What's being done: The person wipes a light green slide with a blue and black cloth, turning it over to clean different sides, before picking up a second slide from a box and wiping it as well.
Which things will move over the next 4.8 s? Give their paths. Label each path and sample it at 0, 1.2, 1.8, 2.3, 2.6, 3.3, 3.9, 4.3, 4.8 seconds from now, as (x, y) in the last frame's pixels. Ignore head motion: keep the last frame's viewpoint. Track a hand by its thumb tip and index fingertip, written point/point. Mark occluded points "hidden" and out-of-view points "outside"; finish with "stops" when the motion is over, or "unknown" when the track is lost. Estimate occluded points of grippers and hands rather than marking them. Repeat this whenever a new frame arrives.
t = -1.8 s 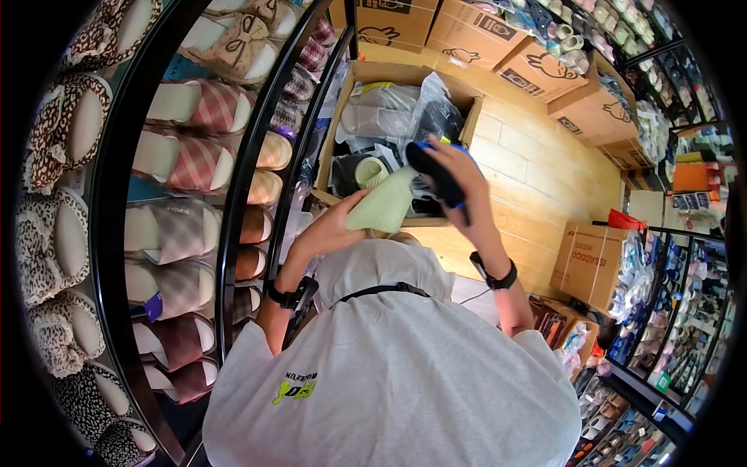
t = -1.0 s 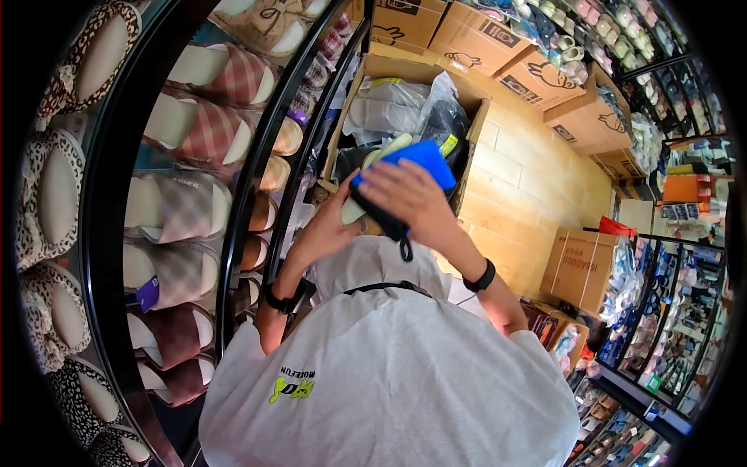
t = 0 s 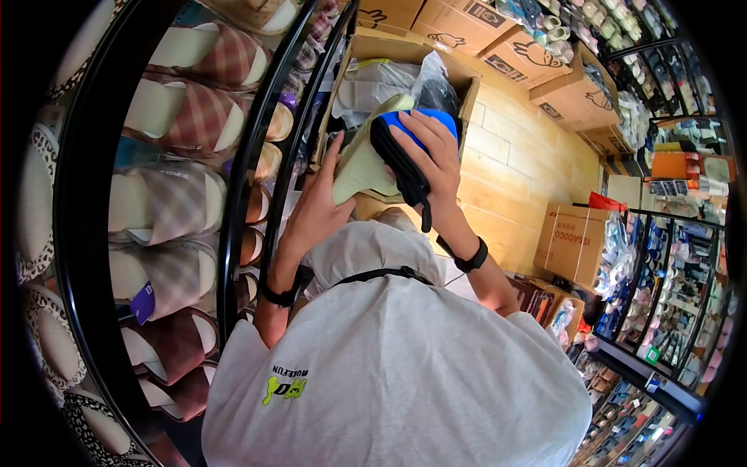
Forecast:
light green slide: (364, 156) (361, 134) (343, 142) (324, 131) (334, 135) (339, 138) (345, 136) (362, 139) (369, 155)
blue and black cloth: (411, 152) (395, 178) (406, 170) (385, 189) (398, 189) (387, 204) (390, 204) (403, 195) (411, 200)
left hand: (351, 192)/(339, 127) (354, 185)/(345, 127) (334, 191)/(337, 153) (327, 173)/(323, 149) (332, 172)/(331, 154) (340, 170)/(342, 156) (345, 165)/(344, 154) (355, 175)/(353, 147) (350, 186)/(351, 147)
right hand: (391, 162)/(390, 126) (382, 207)/(356, 188) (388, 175)/(392, 138) (377, 204)/(362, 171) (386, 195)/(384, 160) (377, 207)/(371, 182) (380, 205)/(372, 182) (396, 191)/(391, 170) (399, 191)/(398, 177)

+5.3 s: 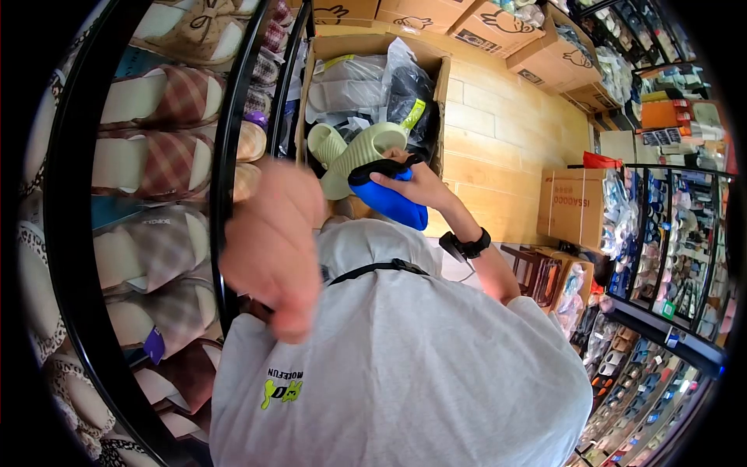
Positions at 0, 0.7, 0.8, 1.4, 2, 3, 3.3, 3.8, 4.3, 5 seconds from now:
light green slide: (360, 156) (393, 146) (394, 146) (390, 154) (371, 167) (377, 150) (367, 155) (349, 156) (344, 155) (351, 159)
blue and black cloth: (388, 191) (399, 202) (400, 202) (397, 204) (399, 201) (410, 186) (400, 193) (410, 165) (388, 167) (390, 165)
left hand: (308, 319)/(308, 225) (336, 85)/(340, 139) (341, 87)/(344, 139) (298, 122)/(361, 124) (290, 148)/(336, 120) (285, 172)/(293, 176) (346, 188)/(333, 148) (336, 173)/(327, 143) (339, 173)/(334, 136) (343, 173)/(337, 133)
right hand: (373, 175)/(378, 160) (377, 186)/(380, 174) (378, 187)/(380, 172) (380, 190)/(383, 178) (385, 187)/(389, 175) (402, 167)/(402, 158) (389, 177)/(386, 164) (408, 146)/(405, 131) (385, 185)/(361, 163) (370, 179)/(368, 138)

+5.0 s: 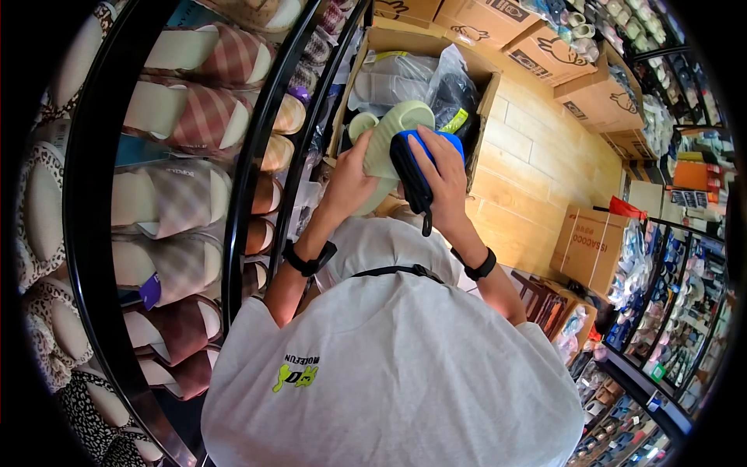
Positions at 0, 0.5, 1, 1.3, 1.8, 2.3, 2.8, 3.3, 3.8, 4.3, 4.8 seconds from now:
light green slide: (386, 152) (412, 166) (416, 167) (417, 169) (391, 170) (372, 155) (369, 153) (382, 144) (399, 154) (396, 159) (426, 169)
blue and black cloth: (424, 166) (452, 152) (457, 152) (456, 155) (428, 163) (411, 173) (411, 163) (422, 162) (434, 174) (436, 179) (469, 194)
left hand: (376, 164)/(378, 124) (269, 130)/(338, 101) (267, 174)/(348, 105) (387, 222)/(408, 184) (402, 182)/(382, 126) (367, 157)/(364, 124) (358, 153)/(362, 118) (378, 151)/(366, 109) (395, 169)/(386, 124) (399, 175)/(386, 128) (434, 187)/(419, 138)
right hand: (401, 175)/(407, 135) (441, 160)/(449, 126) (446, 160)/(455, 128) (446, 162)/(455, 129) (419, 166)/(416, 132) (397, 195)/(378, 164) (391, 187)/(381, 153) (397, 170)/(412, 130) (409, 181)/(426, 143) (413, 192)/(418, 161) (447, 202)/(454, 174)

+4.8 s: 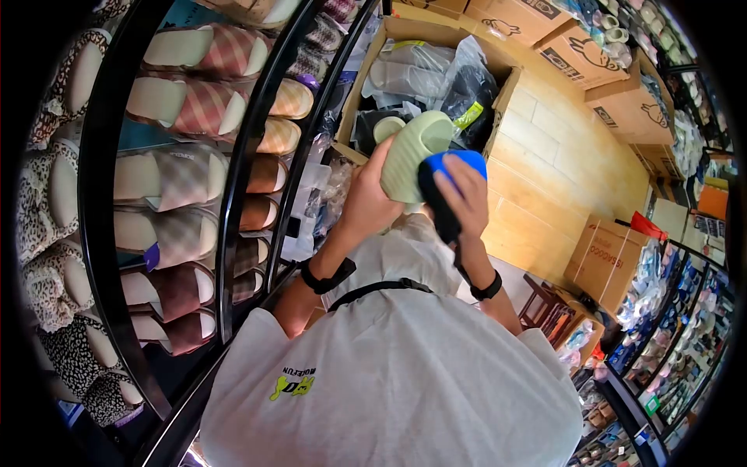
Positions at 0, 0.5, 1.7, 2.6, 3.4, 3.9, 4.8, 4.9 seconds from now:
light green slide: (410, 160) (415, 173) (460, 164) (421, 171) (386, 178) (369, 185) stops
blue and black cloth: (449, 189) (431, 221) (470, 214) (435, 226) (408, 246) (409, 246) (389, 228) (396, 219)
left hand: (417, 179)/(403, 129) (413, 214)/(402, 156) (441, 214)/(439, 156) (418, 193)/(406, 145) (389, 188)/(371, 152) (370, 190)/(352, 158) (374, 209)/(354, 171) (375, 211)/(354, 173)
right hand: (428, 195)/(433, 167) (410, 237)/(399, 214) (445, 222)/(442, 199) (417, 243)/(399, 230) (402, 261)/(387, 243) (393, 258)/(396, 224) (374, 252)/(352, 237) (383, 236)/(366, 215)

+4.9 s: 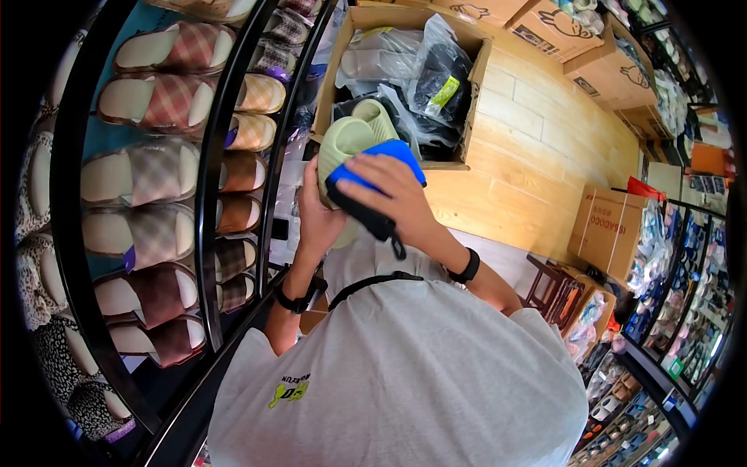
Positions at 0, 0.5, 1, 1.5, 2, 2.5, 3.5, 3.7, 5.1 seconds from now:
light green slide: (342, 160) (346, 172) (359, 155) (361, 179) (372, 152) (385, 186) (400, 176) (398, 177) (402, 160)
blue and black cloth: (375, 184) (382, 182) (391, 185) (392, 175) (398, 184) (440, 191) (443, 201) (441, 200) (445, 189)
left hand: (354, 185)/(327, 147) (359, 194)/(335, 154) (371, 194)/(347, 148) (376, 193)/(353, 148) (377, 193)/(358, 150) (375, 199)/(369, 160) (315, 228)/(320, 242) (305, 231)/(313, 247) (239, 194)/(242, 227)
right hand: (364, 207)/(340, 181) (369, 199)/(351, 170) (379, 203)/(356, 176) (386, 184)/(373, 149) (386, 203)/(363, 180) (431, 176)/(420, 163) (431, 183)/(431, 165) (427, 182)/(428, 166) (435, 164)/(435, 151)

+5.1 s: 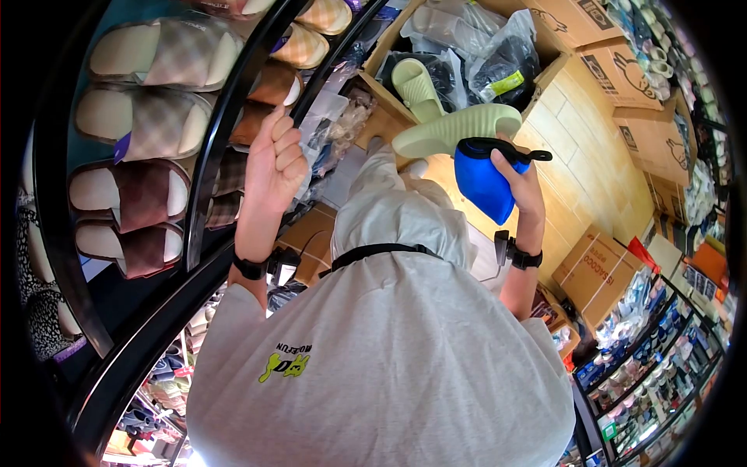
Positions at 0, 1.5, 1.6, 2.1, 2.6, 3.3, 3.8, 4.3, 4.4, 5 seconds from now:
light green slide: (455, 130) (440, 128) (440, 129) (441, 127) (446, 130) (448, 131) (447, 130) (450, 133) (448, 141) (404, 111)
blue and black cloth: (487, 175) (473, 173) (473, 174) (473, 174) (477, 177) (477, 179) (474, 180) (477, 182) (473, 189) (446, 131)
left hand: (275, 101)/(265, 139) (303, 127)/(318, 111) (304, 128)/(319, 113) (324, 108)/(327, 102) (315, 99)/(318, 95) (329, 96)/(320, 100) (346, 102)/(346, 102) (424, 160)/(421, 121) (423, 168)/(426, 129) (396, 131)/(397, 101)
right hand: (489, 147)/(490, 134) (471, 146)/(477, 130) (470, 146)/(477, 130) (472, 147)/(478, 131) (476, 150)/(482, 134) (476, 152)/(482, 136) (476, 153)/(482, 135) (473, 159)/(478, 141) (468, 168)/(473, 148) (424, 148)/(419, 119)

